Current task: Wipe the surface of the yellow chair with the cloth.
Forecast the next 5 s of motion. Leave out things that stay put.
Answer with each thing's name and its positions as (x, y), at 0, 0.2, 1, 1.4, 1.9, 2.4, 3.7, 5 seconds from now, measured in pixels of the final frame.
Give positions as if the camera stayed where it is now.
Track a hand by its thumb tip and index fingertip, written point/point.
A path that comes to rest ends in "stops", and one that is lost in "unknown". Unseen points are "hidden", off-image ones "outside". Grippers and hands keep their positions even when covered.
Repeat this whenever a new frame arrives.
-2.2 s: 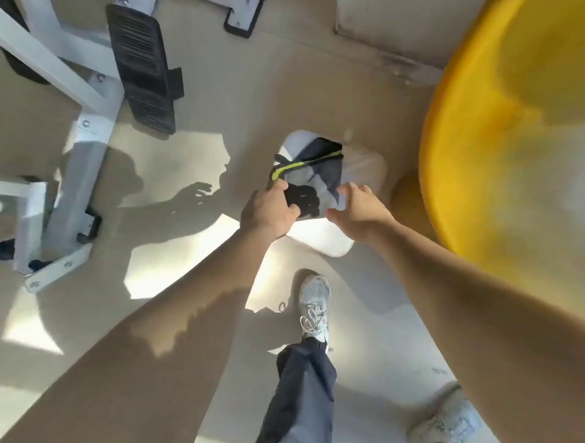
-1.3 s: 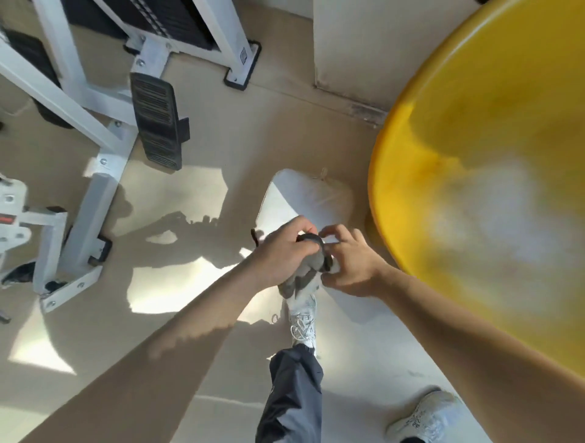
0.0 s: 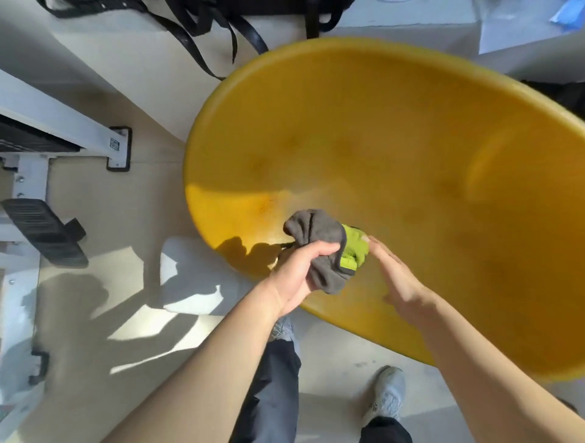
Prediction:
green and gray cloth: (327, 248) (305, 213) (245, 163) (272, 144) (271, 179) (294, 191) (308, 190) (340, 239)
left hand: (343, 253)/(347, 251) (321, 230)/(314, 227) (180, 160)/(192, 174) (181, 162)/(193, 175) (181, 159)/(193, 170) (196, 175)/(181, 152) (269, 246)/(266, 219) (294, 217)/(291, 196)
right hand: (364, 235)/(355, 235) (324, 222)/(313, 214) (215, 192)/(229, 173) (243, 169)/(263, 146) (244, 196)/(259, 171) (281, 214)/(285, 186) (320, 192)/(311, 186) (351, 221)/(340, 209)

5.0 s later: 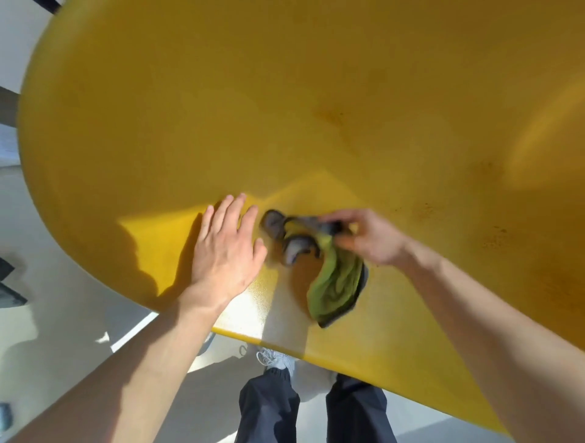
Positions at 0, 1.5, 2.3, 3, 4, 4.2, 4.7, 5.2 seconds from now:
green and gray cloth: (327, 263) (349, 173) (354, 271) (217, 275) (410, 291) (503, 209) (511, 284) (443, 340)
left hand: (256, 239)/(249, 207) (299, 249)/(302, 213) (319, 266)/(322, 241) (195, 280)/(198, 273) (372, 285)/(375, 285) (385, 288)/(387, 288) (435, 312)/(434, 306) (399, 330)/(390, 316)
right hand: (341, 235)/(324, 217) (368, 176)/(350, 171) (380, 285)/(357, 272) (240, 305)/(219, 283) (426, 314)/(402, 299) (513, 243)/(500, 211) (506, 322)/(496, 288) (447, 375)/(433, 342)

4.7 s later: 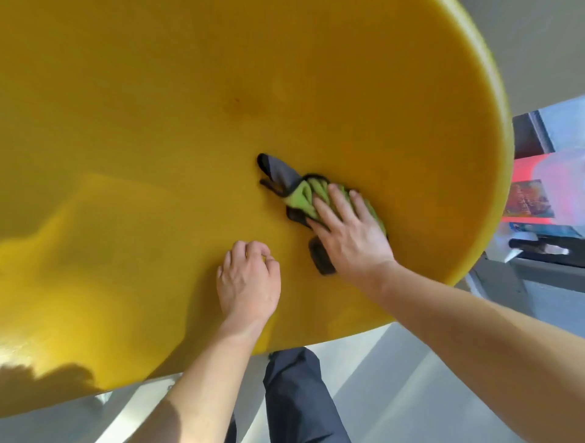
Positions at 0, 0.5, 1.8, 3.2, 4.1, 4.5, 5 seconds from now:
green and gray cloth: (313, 203) (289, 281) outside (289, 100) (178, 132) (115, 145) (48, 0)
left hand: (266, 260)/(266, 255) (248, 293)/(242, 284) outside (232, 228)/(230, 220) (188, 228)/(164, 216) (144, 242)/(114, 222) (25, 245)/outside
right hand: (319, 238)/(307, 212) (298, 310)/(285, 286) outside (314, 133)/(306, 117) (207, 127)/(193, 127) (148, 156)/(137, 150) (87, 33)/(65, 14)

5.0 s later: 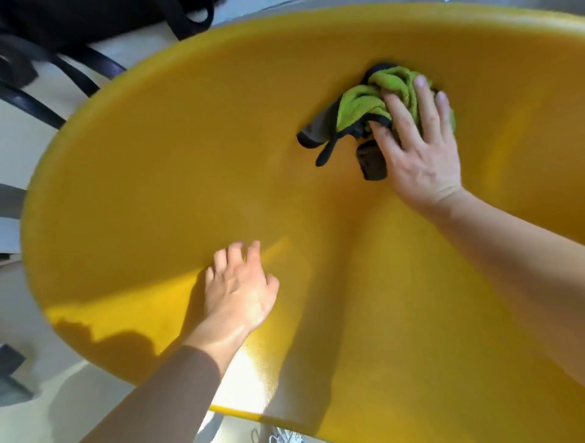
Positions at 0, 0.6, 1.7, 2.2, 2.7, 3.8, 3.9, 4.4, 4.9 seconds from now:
green and gray cloth: (375, 111) (187, 207) (186, 66) (47, 215) (192, 69) outside outside (569, 388) (489, 260)
left hand: (269, 270)/(254, 236) (135, 270)/(125, 223) (113, 204)/(61, 140) (25, 281)/(28, 276) (165, 136)/(122, 63) outside outside (519, 394)/(528, 368) (445, 311)/(445, 267)
right hand: (391, 134)/(378, 120) (207, 225)/(197, 217) (217, 98)/(193, 76) (32, 260)/(25, 240) (208, 67)/(186, 34) outside outside (531, 415)/(545, 387) (498, 290)/(502, 264)

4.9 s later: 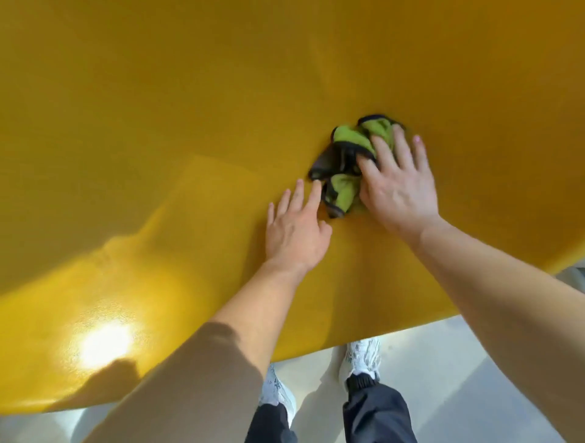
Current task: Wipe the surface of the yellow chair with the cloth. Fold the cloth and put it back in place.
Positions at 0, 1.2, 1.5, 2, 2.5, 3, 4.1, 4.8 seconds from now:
green and gray cloth: (355, 160) (308, 294) (365, 248) (1, 280) (52, 348) (352, 212) (229, 312) (49, 296)
left hand: (324, 221)/(315, 180) (268, 341)/(261, 312) (295, 317)/(293, 293) outside outside (196, 358)/(188, 324) (226, 332)/(217, 294) (149, 363)/(152, 346)
right hand: (368, 185)/(367, 159) (338, 307)/(311, 286) (366, 286)/(374, 257) outside/(11, 274) (69, 401)/(69, 362) (373, 233)/(365, 212) (244, 318)/(222, 324) unknown

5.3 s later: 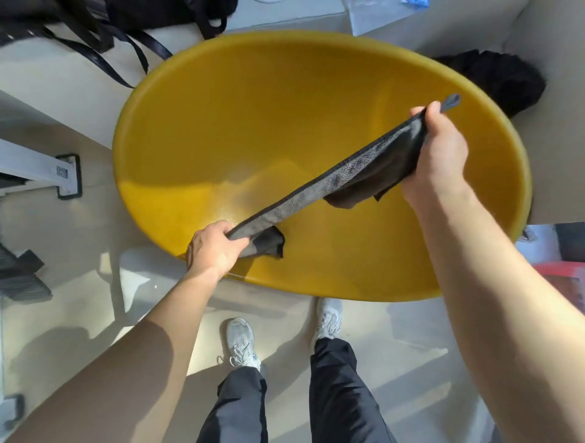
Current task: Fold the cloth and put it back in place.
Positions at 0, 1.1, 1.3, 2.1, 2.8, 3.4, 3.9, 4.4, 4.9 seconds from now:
green and gray cloth: (352, 178) (302, 204) (285, 206) (173, 248) outside outside outside (90, 269) (150, 302)
left hand: (248, 235)/(231, 243) (243, 236)/(236, 257) (237, 223)/(234, 236) (160, 290)/(167, 264) (15, 302)/outside (24, 262)/(42, 249) outside (49, 321)/(55, 313) (104, 298)/(106, 291)
right hand: (428, 104)/(410, 118) (351, 134)/(344, 154) (325, 150)/(325, 163) (171, 249)/(172, 249) outside outside outside (131, 266)/(126, 266) (192, 277)/(199, 275)

